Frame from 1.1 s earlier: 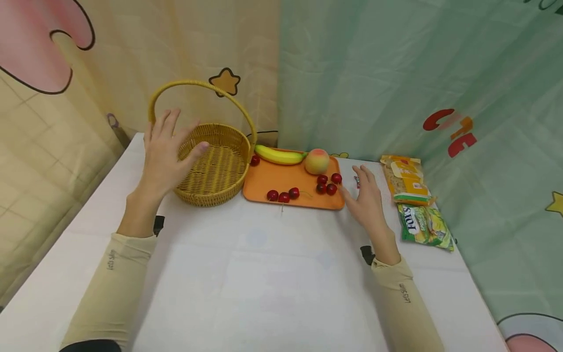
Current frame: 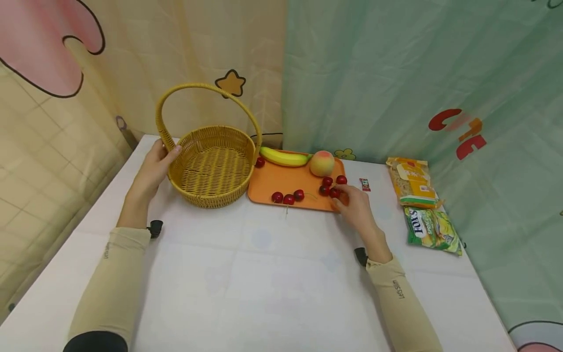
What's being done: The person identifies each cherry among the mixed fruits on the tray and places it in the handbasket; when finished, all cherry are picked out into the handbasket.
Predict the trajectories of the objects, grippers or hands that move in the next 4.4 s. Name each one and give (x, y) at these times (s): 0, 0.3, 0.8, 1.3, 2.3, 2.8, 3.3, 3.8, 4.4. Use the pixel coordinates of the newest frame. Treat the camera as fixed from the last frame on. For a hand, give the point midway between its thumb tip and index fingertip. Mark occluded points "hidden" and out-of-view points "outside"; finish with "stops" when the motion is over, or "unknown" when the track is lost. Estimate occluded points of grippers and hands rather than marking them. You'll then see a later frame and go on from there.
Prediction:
red cherry: (335, 194) (332, 200) (332, 200) (332, 199) (289, 172) (247, 166) (193, 176) stops
left hand: (171, 139) (174, 148) (172, 155) stops
right hand: (333, 194) (331, 198) (330, 200) (330, 200) (286, 172) (245, 166) (248, 171) (289, 175) (298, 190)

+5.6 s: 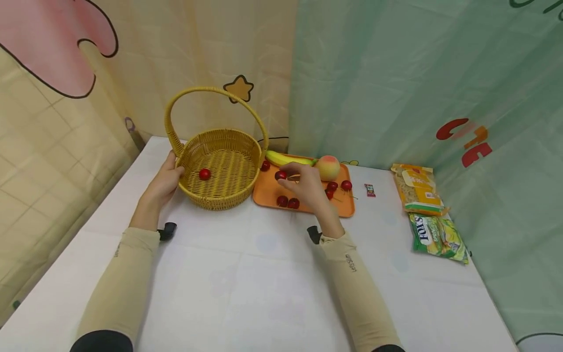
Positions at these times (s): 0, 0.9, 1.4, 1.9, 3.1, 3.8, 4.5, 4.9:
red cherry: (281, 176) (207, 182) stops
red cherry: (346, 185) (346, 185) (346, 185) hidden (343, 188) (342, 172) (278, 177) (252, 175)
right hand: (276, 176) (244, 177) (293, 174) (323, 173) (341, 188) (340, 170) (273, 177) (245, 174)

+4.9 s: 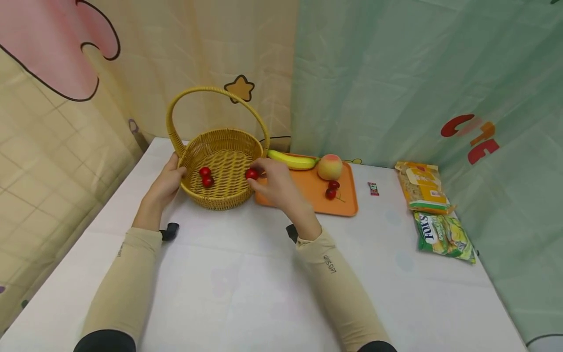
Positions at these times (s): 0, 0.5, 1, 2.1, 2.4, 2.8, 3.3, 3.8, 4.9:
red cherry: (252, 175) (221, 193) stops
red cherry: (333, 185) (333, 185) (333, 185) (333, 185) (332, 186) (329, 187) (326, 186) (314, 175) (240, 177)
right hand: (246, 174) (238, 173) (270, 179) (336, 179) (333, 183) (328, 186) (325, 185) (313, 174) (238, 170)

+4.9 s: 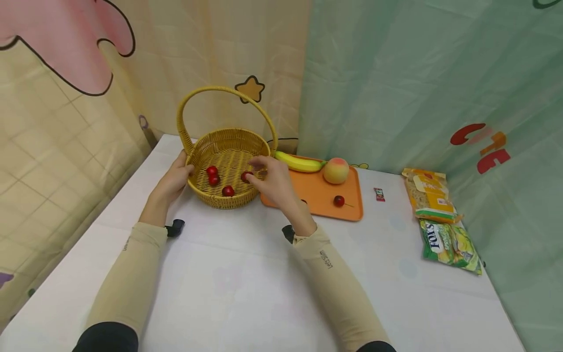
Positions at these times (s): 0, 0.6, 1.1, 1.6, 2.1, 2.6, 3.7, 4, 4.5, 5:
red cherry: (339, 200) (339, 200) (339, 200) (339, 200) (339, 200) (336, 202) (312, 191) (300, 190) (270, 184) (249, 174)
right hand: (246, 170) (278, 175) (302, 179) (324, 179) (338, 189) (334, 198) (306, 191) (295, 190) (264, 183) (242, 175)

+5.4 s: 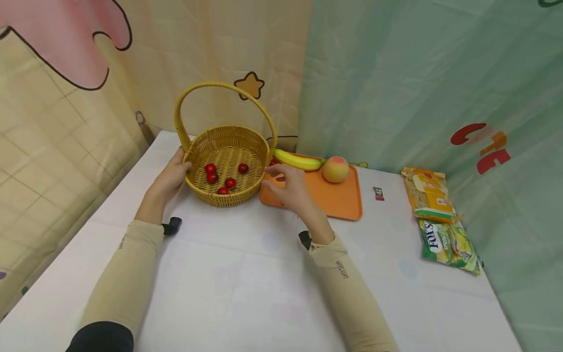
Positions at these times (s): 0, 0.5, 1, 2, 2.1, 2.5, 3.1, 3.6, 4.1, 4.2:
red cherry: (300, 204) (300, 204) (300, 203) (301, 192) (300, 188) (289, 181) (270, 178) (252, 168) (245, 165) (243, 165)
right hand: (262, 177) (294, 181) (298, 197) (299, 191) (297, 189) (285, 182) (266, 179) (246, 169) (240, 164) (239, 163)

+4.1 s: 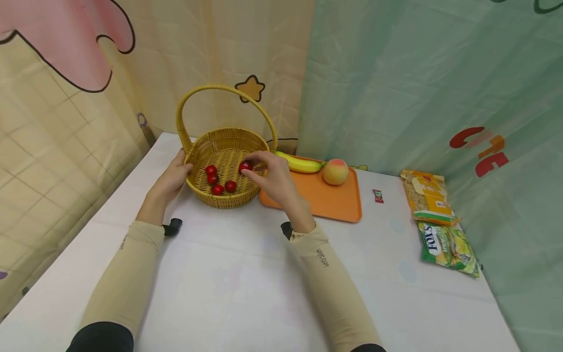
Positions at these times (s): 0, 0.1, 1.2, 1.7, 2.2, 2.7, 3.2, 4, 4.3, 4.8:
red cherry: (288, 202) (288, 202) (288, 202) (288, 203) (287, 202) (287, 188) (276, 174) (245, 171) hidden hidden
right hand: (241, 166) (240, 165) (280, 181) (285, 196) (282, 201) (283, 187) (273, 173) (239, 170) (256, 171) (276, 169)

